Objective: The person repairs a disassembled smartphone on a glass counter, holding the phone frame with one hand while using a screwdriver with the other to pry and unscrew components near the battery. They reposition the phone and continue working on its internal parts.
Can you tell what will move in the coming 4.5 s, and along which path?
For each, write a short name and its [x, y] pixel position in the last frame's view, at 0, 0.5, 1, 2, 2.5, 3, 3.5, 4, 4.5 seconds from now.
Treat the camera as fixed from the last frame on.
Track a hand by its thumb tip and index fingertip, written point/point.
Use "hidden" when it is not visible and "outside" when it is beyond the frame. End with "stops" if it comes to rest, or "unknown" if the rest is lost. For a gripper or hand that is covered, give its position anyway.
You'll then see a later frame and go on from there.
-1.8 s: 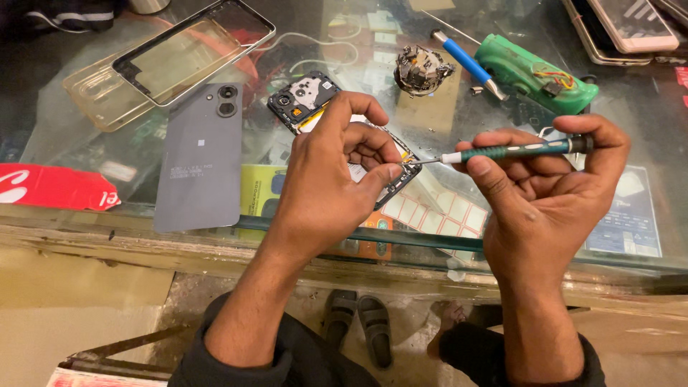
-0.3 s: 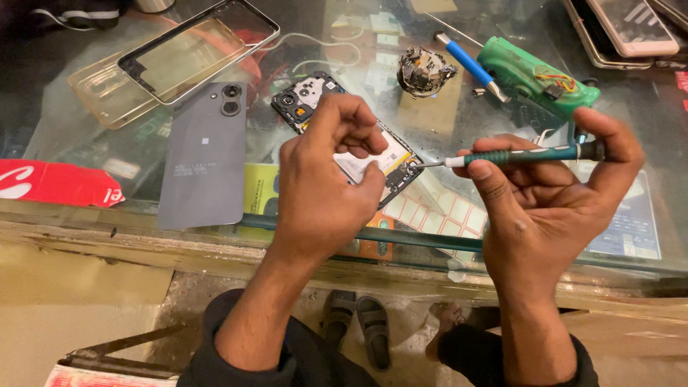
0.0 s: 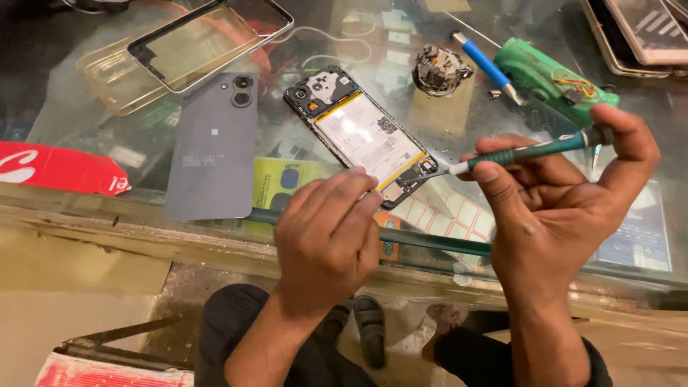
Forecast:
green precision screwdriver: [521, 154] [494, 146] [494, 152] [455, 145] [450, 135] [442, 175] [432, 178] [447, 167] [438, 166]
left hand: [365, 210]/[373, 192] [380, 208]/[382, 194] [379, 204]/[384, 193] [382, 202]/[386, 194] [381, 202]/[385, 193] [381, 203]/[386, 189] [384, 198]/[385, 189] [383, 203]/[385, 192] [380, 202]/[382, 191]
right hand: [483, 163]/[587, 123] [452, 172]/[572, 85] [451, 176]/[567, 97] [411, 186]/[498, 93] [417, 172]/[496, 85] [395, 200]/[495, 136] [401, 201]/[487, 121] [409, 190]/[499, 112] [405, 191]/[489, 124]

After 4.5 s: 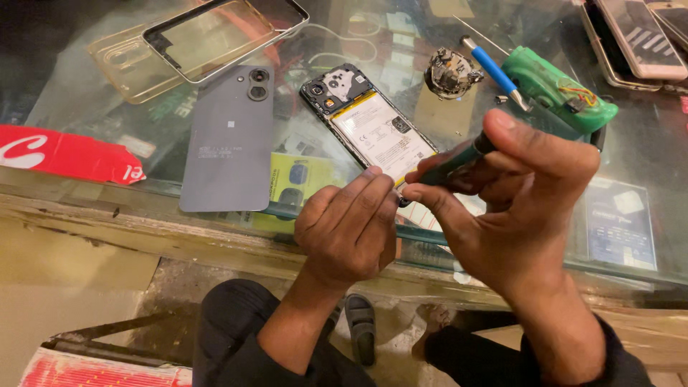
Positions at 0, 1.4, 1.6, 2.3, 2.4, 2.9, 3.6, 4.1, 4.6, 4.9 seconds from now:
green precision screwdriver: [449, 166] [466, 166] [463, 164] [459, 172] [450, 161] [462, 168] [448, 156] [445, 166] [457, 156] [462, 163]
right hand: [414, 189]/[503, 127] [421, 181]/[524, 138] [420, 182]/[515, 124] [403, 189]/[514, 128] [419, 188]/[497, 118] [404, 179]/[523, 134] [413, 190]/[498, 121] [419, 195]/[508, 130] [409, 184]/[520, 114] [414, 189]/[517, 126]

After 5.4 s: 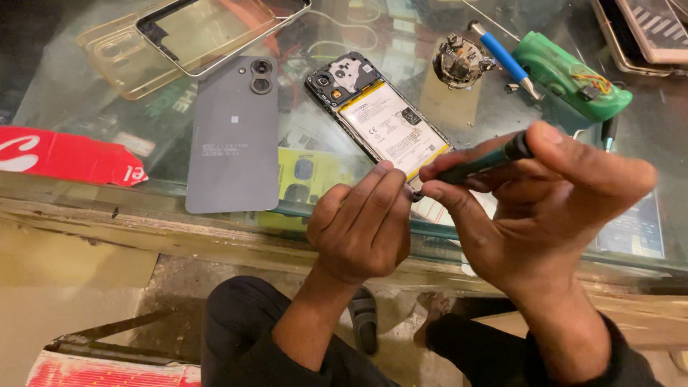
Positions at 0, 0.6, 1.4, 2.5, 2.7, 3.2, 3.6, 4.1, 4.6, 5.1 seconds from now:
disassembled smartphone with exposed battery: [383, 126] [383, 125] [387, 126] [387, 126] [387, 126] [387, 126] [386, 126] [370, 144] stops
green precision screwdriver: [475, 166] [590, 129] [516, 148] [506, 119] [507, 119] [536, 171] [533, 200] [504, 235] [498, 242] [523, 247]
left hand: [397, 193]/[400, 187] [391, 189]/[398, 182] [441, 315]/[430, 311] [428, 308]/[418, 316] [413, 342]/[402, 354] [394, 324]/[391, 311] [413, 234]/[409, 185] [380, 238]/[375, 233] [403, 239]/[396, 225] [382, 246]/[386, 219]
right hand: [435, 183]/[545, 145] [530, 138]/[656, 96] [502, 129]/[505, 125] [501, 117]/[499, 109] [502, 114]/[499, 108] [506, 156]/[512, 141] [499, 193]/[510, 167] [441, 263]/[448, 240] [454, 248]/[465, 246] [474, 239]/[498, 227]

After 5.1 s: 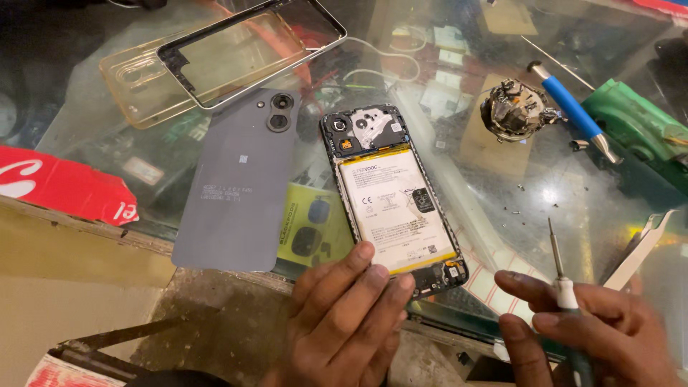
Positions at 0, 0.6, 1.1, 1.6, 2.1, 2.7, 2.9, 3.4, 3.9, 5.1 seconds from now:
disassembled smartphone with exposed battery: [392, 200] [389, 227] [419, 205] [426, 180] [428, 177] [433, 170] [431, 171] [430, 215] [435, 258] [450, 241]
green precision screwdriver: [575, 339] [496, 336] [547, 298] [550, 275] [562, 283] [543, 282] [544, 282] [605, 272] [606, 249] [559, 277]
left hand: [397, 309]/[405, 281] [399, 346]/[405, 334] [370, 286]/[325, 257] [385, 292]/[348, 220] [389, 300]/[368, 222] [383, 296]/[362, 225] [384, 296]/[363, 226] [385, 297]/[337, 231] [350, 278]/[365, 127] [381, 287]/[385, 196]
right hand: [510, 312]/[543, 307] [456, 342]/[461, 321] [472, 295]/[532, 273] [476, 283]/[527, 241] [484, 289]/[530, 248] [466, 283]/[522, 243] [464, 285]/[521, 244] [535, 276]/[565, 229] [558, 261]/[563, 218] [474, 294]/[532, 250]

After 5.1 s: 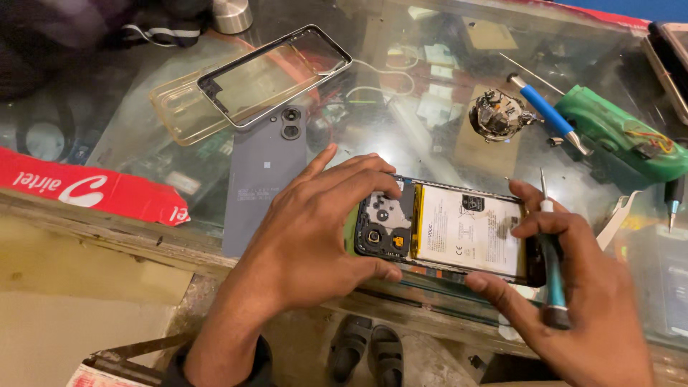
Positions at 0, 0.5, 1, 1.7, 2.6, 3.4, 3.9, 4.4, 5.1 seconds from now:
disassembled smartphone with exposed battery: [451, 228] [451, 234] [452, 233] [452, 233] [453, 243] [454, 231] [450, 227] [442, 229] [434, 232]
green precision screwdriver: [552, 258] [545, 260] [550, 285] [542, 301] [546, 305] [555, 297] [607, 311] [642, 206] [598, 218]
left hand: [393, 276]/[393, 193] [397, 283]/[389, 197] [390, 283]/[391, 246] [387, 277]/[397, 240] [378, 278]/[391, 218] [379, 273]/[395, 251] [379, 258]/[392, 243] [361, 258]/[383, 243] [350, 261]/[372, 245]
right hand: [477, 280]/[526, 236] [474, 288]/[528, 236] [485, 277]/[530, 256] [489, 278]/[514, 276] [491, 293]/[518, 305] [504, 264]/[529, 275] [592, 304]/[593, 284] [625, 211]/[643, 197] [607, 217]/[598, 199]

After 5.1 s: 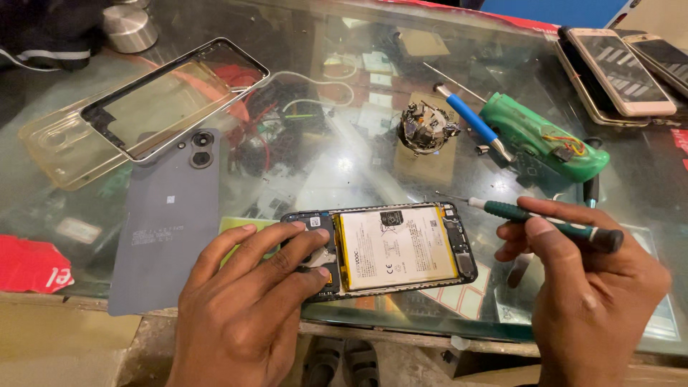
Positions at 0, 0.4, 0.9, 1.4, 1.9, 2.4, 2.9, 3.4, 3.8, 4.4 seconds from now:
disassembled smartphone with exposed battery: [380, 250] [380, 249] [385, 248] [396, 244] stops
green precision screwdriver: [532, 219] [519, 213] [553, 216] [529, 259] [514, 280] [502, 278] [502, 279] [500, 279] [499, 277] [494, 280]
left hand: [295, 292]/[316, 273] [299, 288]/[317, 272] [309, 306]/[326, 272] [355, 297]/[343, 273] [360, 295]/[348, 274] [361, 295]/[346, 277] [361, 294]/[346, 276] [359, 295]/[345, 274] [364, 297]/[343, 278] [361, 292]/[342, 279]
right hand: [540, 218]/[530, 200] [526, 218]/[516, 202] [577, 225]/[556, 213] [575, 277]/[550, 265] [568, 298]/[543, 278] [538, 286]/[516, 258] [539, 285]/[520, 264] [544, 279]/[520, 255] [536, 277]/[513, 252] [520, 274]/[504, 255]

